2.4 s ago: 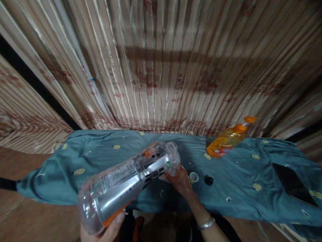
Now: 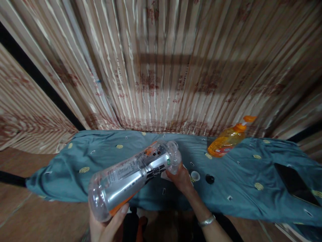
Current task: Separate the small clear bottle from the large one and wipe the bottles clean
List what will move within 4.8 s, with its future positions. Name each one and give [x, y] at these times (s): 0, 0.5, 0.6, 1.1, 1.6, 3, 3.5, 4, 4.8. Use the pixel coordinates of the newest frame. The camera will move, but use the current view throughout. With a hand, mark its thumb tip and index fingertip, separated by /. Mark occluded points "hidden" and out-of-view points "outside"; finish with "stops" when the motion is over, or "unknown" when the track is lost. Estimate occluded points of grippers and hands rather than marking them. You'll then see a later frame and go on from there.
large clear bottle with silver and orange label: [129, 179] [129, 179] [129, 179] [129, 178] [128, 179] [128, 180] [128, 179] [128, 179] [129, 168]
left hand: [128, 194]/[104, 175] [129, 195]/[98, 173] [129, 195]/[96, 173] [129, 194]/[93, 173] [127, 194]/[101, 173] [128, 195]/[98, 174] [129, 195]/[99, 172] [127, 192]/[101, 172] [121, 179]/[100, 162]

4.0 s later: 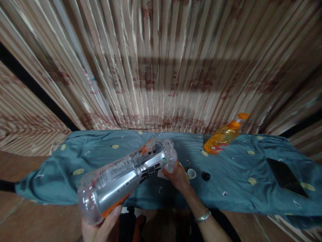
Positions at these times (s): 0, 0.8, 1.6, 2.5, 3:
large clear bottle with silver and orange label: [122, 180] [123, 169] [121, 172] [119, 174] [119, 176]
left hand: [121, 194]/[94, 174] [115, 181]/[93, 164] [111, 182]/[100, 169] unknown

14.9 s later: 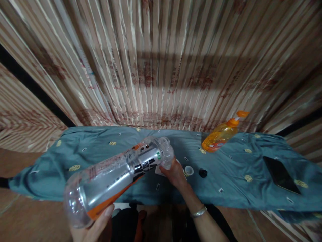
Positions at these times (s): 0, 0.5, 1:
left hand: [114, 195]/[85, 176] [115, 194]/[88, 177] [107, 197]/[82, 175]

